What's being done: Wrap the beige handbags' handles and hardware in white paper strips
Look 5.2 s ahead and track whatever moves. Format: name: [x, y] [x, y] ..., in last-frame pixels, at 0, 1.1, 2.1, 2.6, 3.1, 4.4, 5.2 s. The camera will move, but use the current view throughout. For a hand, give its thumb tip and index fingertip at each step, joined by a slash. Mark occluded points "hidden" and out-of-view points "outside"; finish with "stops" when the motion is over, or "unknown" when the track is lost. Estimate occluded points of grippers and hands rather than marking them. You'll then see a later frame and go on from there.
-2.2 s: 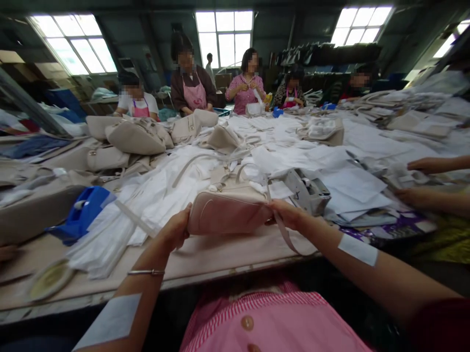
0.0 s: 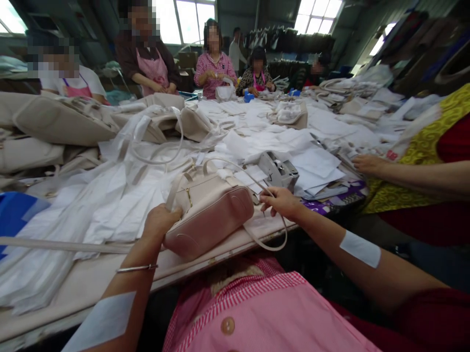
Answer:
beige handbag: [209, 213] [207, 214] [198, 230] [202, 223] [205, 217] stops
left hand: [184, 206]/[174, 214] [218, 252]/[223, 252] [206, 319]/[216, 325] [180, 310]/[184, 320] outside [123, 221]/[116, 214] unknown

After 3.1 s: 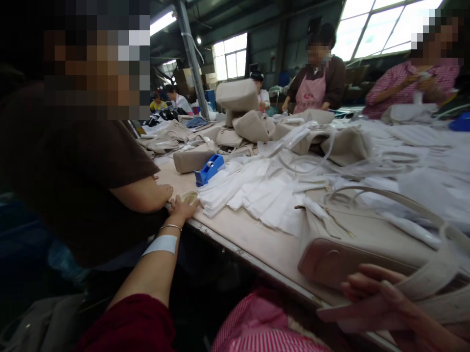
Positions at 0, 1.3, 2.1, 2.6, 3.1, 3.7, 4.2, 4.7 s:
beige handbag: [363, 249] [379, 252] [377, 252] [382, 252] [382, 253] [383, 257] [388, 256] [404, 253]
white paper strip: hidden hidden hidden hidden hidden [279, 205] [290, 202] hidden
left hand: [196, 200]/[189, 199] [260, 196]/[257, 189] unknown
right hand: [374, 281]/[360, 270] [390, 289]/[363, 278] [389, 292]/[364, 280] [390, 294]/[367, 282] [389, 296]/[367, 283] [369, 286]/[348, 277] [342, 253]/[316, 252] [335, 257]/[309, 251]

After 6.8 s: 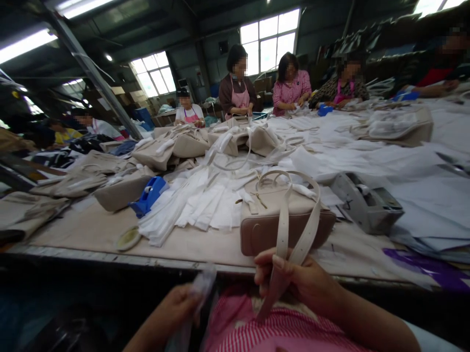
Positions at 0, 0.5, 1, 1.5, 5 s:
white paper strip: hidden [239, 249] [234, 253] [230, 259] [236, 263]
right hand: [273, 257]/[257, 262] [255, 269]/[242, 264] [253, 262]/[244, 264] [257, 270]/[248, 267] [266, 247]/[265, 251]

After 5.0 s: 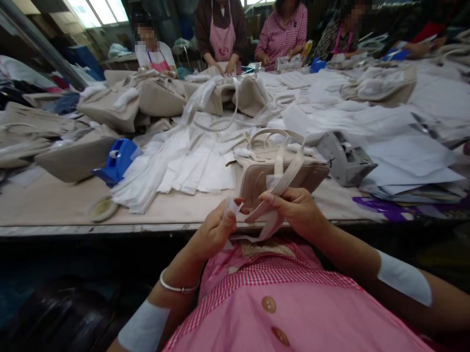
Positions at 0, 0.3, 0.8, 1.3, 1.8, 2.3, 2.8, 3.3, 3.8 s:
white paper strip: [231, 217] [234, 215] [232, 222] [233, 224] [232, 222] [233, 219] [233, 219] [238, 219] [256, 225]
left hand: [237, 211]/[247, 206] [233, 208]/[236, 213] [238, 216]/[234, 219] [242, 226]/[234, 229] [241, 224]/[233, 226] [242, 220]/[235, 219] [241, 214]/[241, 214] [246, 212]/[248, 213] [263, 211]/[267, 214]
right hand: [262, 199]/[259, 204] [286, 181]/[276, 185] [294, 175]/[284, 180] [292, 175]/[281, 180] [291, 174]/[280, 180] [297, 171]/[285, 177] [293, 169]/[282, 176] [272, 193]/[264, 192] [268, 214]/[251, 201]

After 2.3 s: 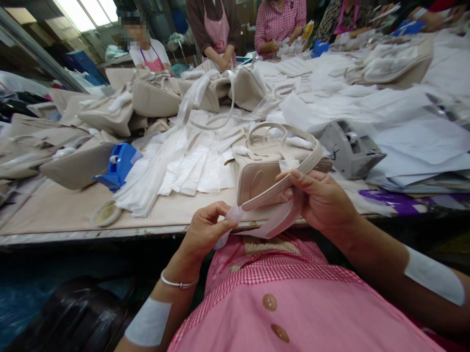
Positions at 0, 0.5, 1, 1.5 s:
white paper strip: [229, 223] [230, 223] [235, 223] [252, 230]
left hand: [238, 224]/[232, 223] [238, 217]/[238, 218] [242, 216]/[245, 216] [259, 215]/[264, 217]
right hand: [292, 172]/[281, 178] [288, 171]/[278, 177] [266, 196]/[259, 195] [264, 218]/[246, 204]

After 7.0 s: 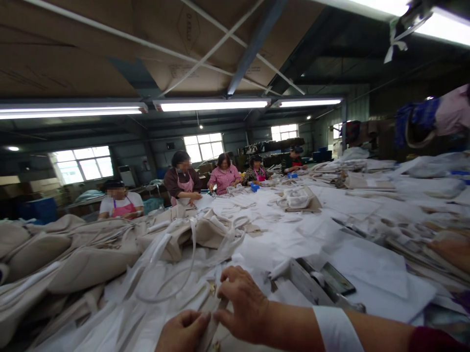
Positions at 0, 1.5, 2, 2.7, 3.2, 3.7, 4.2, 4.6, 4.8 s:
beige handbag: [231, 337] hidden outside outside outside outside outside outside outside
white paper strip: [210, 328] hidden [222, 350] outside outside outside outside outside outside
left hand: [212, 310]/[207, 327] [278, 293]/[281, 267] unknown

